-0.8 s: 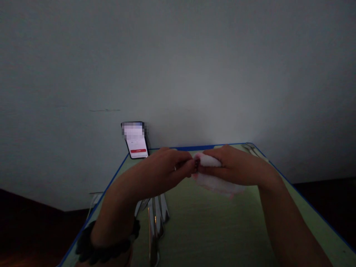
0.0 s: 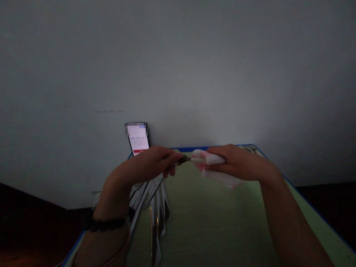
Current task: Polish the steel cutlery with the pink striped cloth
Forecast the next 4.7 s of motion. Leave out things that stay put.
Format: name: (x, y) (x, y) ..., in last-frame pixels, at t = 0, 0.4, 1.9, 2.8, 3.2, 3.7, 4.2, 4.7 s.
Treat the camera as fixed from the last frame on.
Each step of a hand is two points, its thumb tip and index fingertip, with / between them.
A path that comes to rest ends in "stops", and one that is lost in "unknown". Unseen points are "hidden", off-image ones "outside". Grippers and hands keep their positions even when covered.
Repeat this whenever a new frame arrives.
pink and white striped cloth: (216, 168) (213, 172) (217, 177) (227, 176) (228, 180) (224, 187) (220, 188) (214, 181)
white-handled steel fork: (192, 159) hidden hidden (204, 166) (206, 164) (202, 171) (197, 172) (199, 165)
left hand: (183, 157)/(178, 173) (201, 162)/(189, 181) (199, 163)/(189, 176) (199, 162)/(189, 177) (198, 164)/(199, 169) (202, 174)/(195, 188) (197, 173)/(193, 186) (200, 168)/(193, 182)
right hand: (207, 169)/(206, 166) (204, 173)/(202, 170) (204, 176)/(205, 175) (216, 166)/(219, 175) (215, 172)/(218, 178) (209, 181)/(207, 182) (209, 186)/(202, 178) (203, 174)/(199, 173)

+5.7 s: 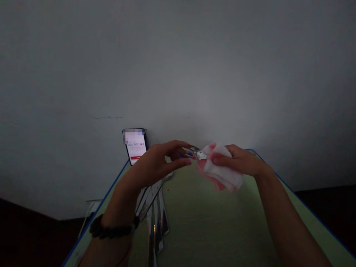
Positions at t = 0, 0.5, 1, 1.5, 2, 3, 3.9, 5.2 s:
pink and white striped cloth: (220, 169) (218, 179) (213, 174) (213, 176) (213, 174) (215, 180) (218, 177) (219, 171)
white-handled steel fork: (201, 156) (201, 156) (200, 157) (199, 161) (219, 183) (209, 187) (193, 151) (244, 171)
left hand: (191, 161)/(192, 150) (202, 171)/(207, 160) (199, 163)/(204, 156) (195, 162)/(195, 166) (198, 166)/(197, 172) (200, 168)/(196, 166) (176, 143)/(174, 154) (225, 198)/(229, 182)
right hand: (213, 162)/(213, 166) (209, 170)/(210, 174) (205, 161)/(204, 167) (206, 165)/(205, 169) (204, 161)/(207, 170) (204, 175)/(199, 170) (209, 173)/(205, 173) (254, 180)/(248, 171)

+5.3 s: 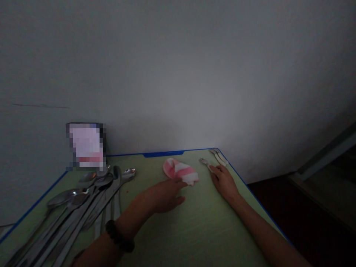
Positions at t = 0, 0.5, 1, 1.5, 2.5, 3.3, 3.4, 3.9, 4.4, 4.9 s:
pink and white striped cloth: (181, 171) (181, 171) (181, 171) (181, 171) (159, 170) (157, 170) (157, 171) (157, 171) (162, 164) (180, 160)
white-handled steel fork: (210, 168) (215, 153) (215, 156) (214, 159) stops
round-bowled steel spoon: (113, 193) (113, 193) (113, 193) (113, 193) (105, 201) (93, 190) (92, 188) (90, 184) (120, 189) (160, 183)
left hand: (184, 201)/(188, 187) (181, 202)/(186, 194) (181, 203)/(187, 192) (177, 192)/(183, 183) (106, 201)/(97, 206) (82, 194)/(84, 198) (79, 193)/(83, 197) (72, 190)/(85, 189) (118, 189)/(118, 193) (159, 185)/(159, 190)
right hand: (214, 174)/(210, 167) (216, 157)/(213, 155) (215, 161)/(214, 159) (203, 171)/(201, 163) (163, 181)/(161, 171) (162, 182)/(160, 172) (162, 183)/(160, 172) (161, 183)/(160, 172) (166, 172)/(168, 165) (185, 158)/(184, 156)

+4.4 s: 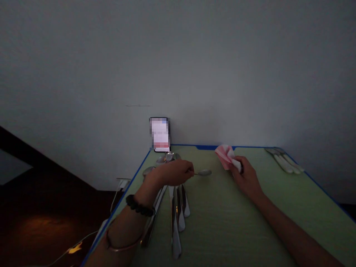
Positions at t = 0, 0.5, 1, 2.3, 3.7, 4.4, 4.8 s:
pink and white striped cloth: (227, 157) (247, 156) (241, 162) (233, 165) (235, 160) stops
round-bowled steel spoon: (193, 174) (227, 176) (221, 170) (228, 176) (228, 174) stops
left hand: (195, 174)/(193, 177) (228, 179)/(227, 183) (223, 170)/(222, 175) (232, 177)/(234, 188) (231, 177)/(232, 183) (232, 176)/(233, 183) (231, 177)/(232, 173)
right hand: (232, 166)/(232, 160) (254, 155)/(250, 152) (243, 155)/(244, 154) (235, 168)/(230, 164) (241, 155)/(234, 160) (241, 162)/(238, 159) (239, 156)/(236, 153)

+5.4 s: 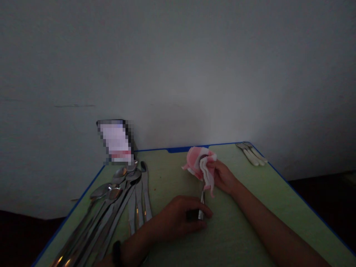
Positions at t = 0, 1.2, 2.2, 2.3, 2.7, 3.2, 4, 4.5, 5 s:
pink and white striped cloth: (201, 165) (209, 160) (206, 165) (206, 165) (206, 165) (205, 165) (204, 167) stops
round-bowled steel spoon: (202, 193) (198, 177) (202, 187) (201, 187) (196, 182) (197, 184) stops
left hand: (205, 225)/(211, 219) (194, 186)/(192, 183) (202, 202)/(200, 218) (202, 203)/(200, 218) (192, 188)/(194, 206) (196, 191)/(194, 211) (196, 192)/(195, 212) stops
right hand: (207, 165)/(204, 161) (212, 155)/(211, 152) (208, 157)/(207, 155) (208, 158)/(206, 156) (207, 164)/(207, 158) (208, 157)/(205, 157) (205, 163)/(203, 161) stops

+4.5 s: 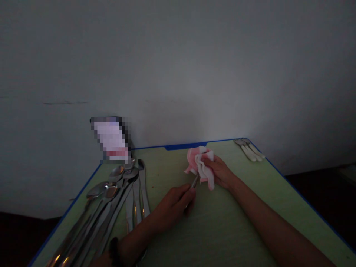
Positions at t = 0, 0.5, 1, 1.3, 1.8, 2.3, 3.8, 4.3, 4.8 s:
pink and white striped cloth: (200, 165) (200, 165) (200, 165) (200, 165) (200, 165) (202, 165) (202, 188) (212, 187) (211, 190)
round-bowled steel spoon: (195, 182) (194, 182) (194, 183) (194, 183) (194, 184) (195, 184) (186, 170) (190, 176) (196, 172)
left hand: (195, 189)/(193, 209) (195, 190)/(191, 209) (197, 192)/(191, 209) (197, 192)/(192, 209) (197, 193)/(192, 209) (197, 194)/(191, 211) (177, 170)/(179, 170) (172, 169)/(173, 163) (178, 172)/(182, 177)
right hand: (202, 159)/(200, 156) (202, 159)/(200, 157) (202, 159)/(200, 157) (203, 160)/(201, 158) (202, 160)/(201, 158) (206, 166)/(203, 160) (194, 178)/(194, 181) (203, 180)/(205, 185) unknown

